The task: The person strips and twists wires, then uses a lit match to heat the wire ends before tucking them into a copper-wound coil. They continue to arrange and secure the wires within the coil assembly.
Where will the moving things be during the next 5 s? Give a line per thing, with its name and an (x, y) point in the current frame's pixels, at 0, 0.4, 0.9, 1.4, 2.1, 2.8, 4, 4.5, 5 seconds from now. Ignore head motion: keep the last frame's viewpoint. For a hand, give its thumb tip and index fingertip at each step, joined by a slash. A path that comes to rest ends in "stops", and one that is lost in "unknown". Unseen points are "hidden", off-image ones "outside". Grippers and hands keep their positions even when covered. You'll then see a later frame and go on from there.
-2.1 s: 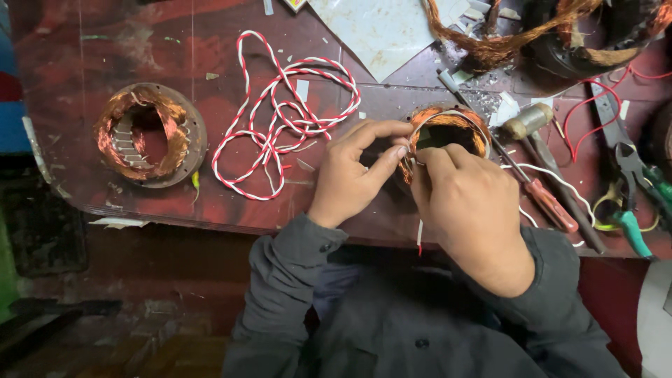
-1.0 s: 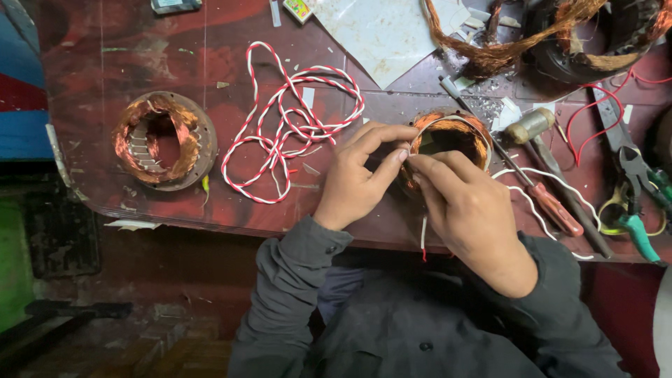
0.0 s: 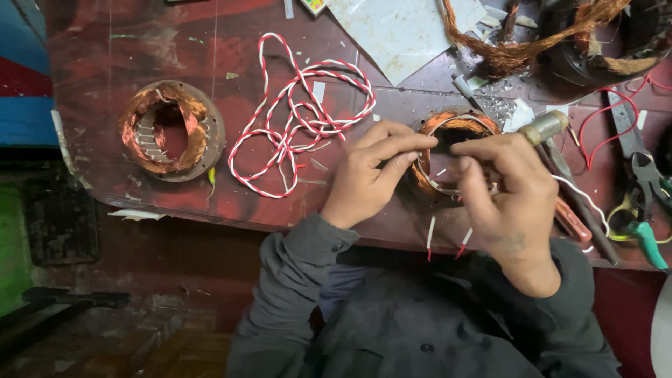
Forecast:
copper-wound stator with leads: (458, 153) (455, 159) (461, 157) (473, 161) (473, 162) (468, 160) (468, 163) (483, 174) (483, 175)
left hand: (414, 155)/(430, 139) (421, 159)/(431, 143) (428, 163)/(442, 143) (457, 154)/(464, 143) (445, 156)/(456, 122) (441, 154)/(452, 122) (427, 149)/(415, 152) (440, 206)/(466, 179) (441, 225)/(466, 178)
right hand: (465, 157)/(462, 144) (492, 153)/(486, 145) (484, 145)/(485, 144) (486, 167)/(501, 167) (479, 154)/(485, 149) (468, 159)/(475, 154) (490, 189)/(497, 176) (522, 258)/(528, 254) (456, 272)/(491, 260)

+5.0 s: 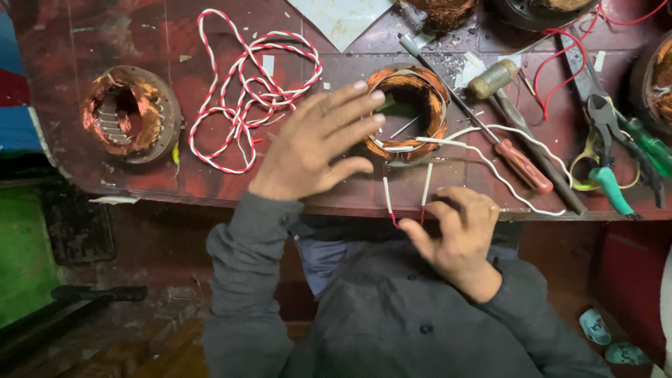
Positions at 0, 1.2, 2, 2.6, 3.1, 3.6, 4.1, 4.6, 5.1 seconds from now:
bunch of red and white lead wires: (475, 145) (479, 172) (460, 181) (426, 138) (422, 134) (477, 140) (429, 133) (438, 148) (493, 132)
left hand: (369, 169)/(379, 117) (384, 173)/(374, 153) (395, 179)/(382, 132) (404, 177)/(400, 126) (407, 151)/(407, 141) (407, 151)/(411, 136) (407, 159)/(407, 142) (403, 158)/(417, 148) (410, 153)/(414, 143)
right hand: (401, 221)/(431, 205) (519, 213)/(531, 184) (472, 177)/(474, 159) (452, 148)/(451, 132) (456, 145)/(450, 137) (436, 188)/(433, 181) (436, 149)/(438, 138) (459, 147)/(451, 136) (447, 181)/(460, 165)

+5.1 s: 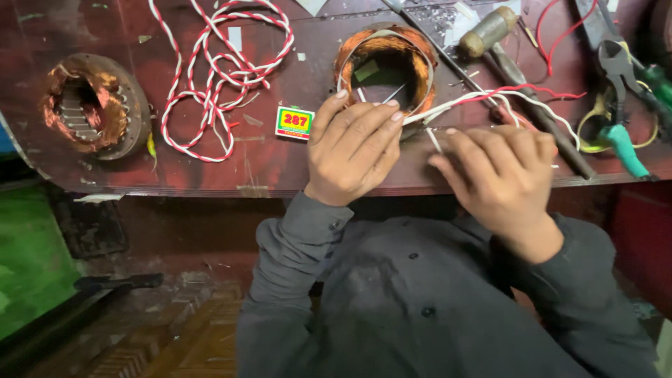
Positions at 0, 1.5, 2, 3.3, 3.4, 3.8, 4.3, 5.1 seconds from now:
bunch of red and white lead wires: (472, 97) (469, 86) (456, 98) (486, 75) stops
right hand: (438, 152)/(450, 134) (417, 126)/(436, 110) (489, 97)/(474, 89) (455, 119)/(453, 111) (458, 125)/(458, 121) (463, 131)/(448, 121) (475, 114)/(452, 105) (415, 151)/(418, 144)

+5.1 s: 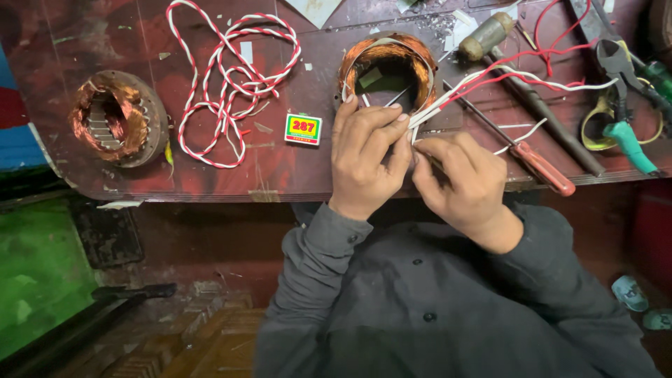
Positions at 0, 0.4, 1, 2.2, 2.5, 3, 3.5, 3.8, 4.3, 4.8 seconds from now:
copper-wound stator with leads: (386, 82) (387, 79) (385, 73) (389, 86) (392, 83) (397, 78) (394, 78) (389, 80) (411, 86) (401, 81)
red-handled screwdriver: (516, 147) (516, 147) (516, 147) (516, 147) (516, 147) (516, 147) (489, 166) (505, 152) (532, 128) (559, 105)
bunch of red and white lead wires: (483, 78) (481, 74) (448, 85) (513, 90) (534, 106) (539, 87) (528, 88) (528, 85) (500, 155) (485, 145)
left hand: (405, 130)/(403, 121) (404, 133)/(404, 118) (411, 125)/(405, 114) (425, 121)/(422, 109) (426, 121)/(426, 112) (434, 118)/(429, 107) (430, 116)/(424, 105) (429, 118)/(423, 111) (418, 140)/(416, 136) (412, 139)/(413, 123)
right hand: (420, 150)/(422, 143) (422, 130)/(435, 117) (446, 99)/(452, 61) (570, 98)/(556, 61) (605, 137)/(606, 90) (623, 111)/(644, 85) (487, 201)/(485, 174) (606, 135)/(611, 118) (627, 59)/(623, 48) (511, 32)/(518, 21)

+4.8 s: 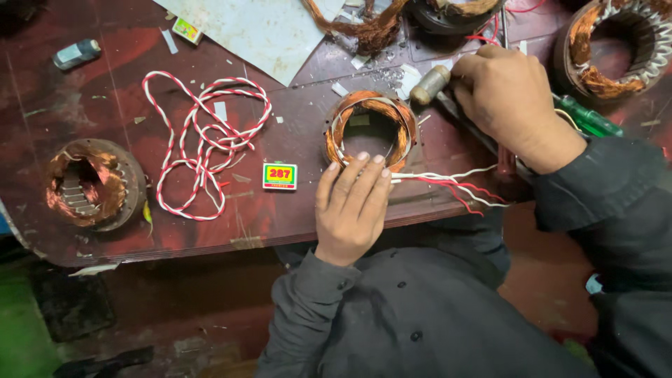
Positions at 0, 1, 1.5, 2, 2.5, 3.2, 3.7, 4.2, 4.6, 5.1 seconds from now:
red-handled screwdriver: (505, 142) (516, 113) stops
bunch of red and white lead wires: (449, 183) (438, 195) stops
thin copper wire strand: hidden (481, 219) (469, 237) (449, 245) (455, 232) (450, 243) (429, 232) (433, 222) (450, 223) (445, 225)
left hand: (386, 183)/(385, 170) (463, 252)/(450, 224) (461, 242)/(458, 220) (443, 242)/(439, 239) (433, 246)/(405, 202) (442, 242)/(424, 216) (408, 232)/(387, 208) (416, 261)/(424, 261) (428, 231)/(427, 223) (433, 231)/(433, 216)
right hand: (456, 85)/(460, 76) (506, 205)/(502, 196) (476, 237)/(482, 226) (457, 249)/(466, 243) (474, 249)/(474, 242) (466, 246)/(460, 247) (455, 247)/(444, 244) (456, 226)/(457, 215) (471, 217)/(477, 208) (458, 221)/(463, 215)

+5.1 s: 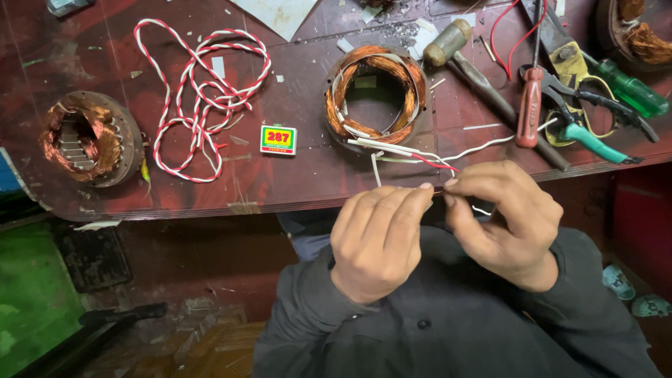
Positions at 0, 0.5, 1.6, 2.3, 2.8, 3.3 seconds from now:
thin copper wire strand: (438, 190) (451, 204) hidden hidden (399, 170) (393, 176)
left hand: (423, 195)/(422, 178) (422, 218)/(442, 199) (393, 218)/(412, 200) (406, 198)/(415, 190) (371, 168)/(387, 159) (331, 151)/(346, 137)
right hand: (454, 188)/(459, 180) (468, 191)/(477, 191) (575, 127)/(572, 122) (527, 135)/(522, 128) (397, 200)/(426, 164) (423, 188)/(434, 181)

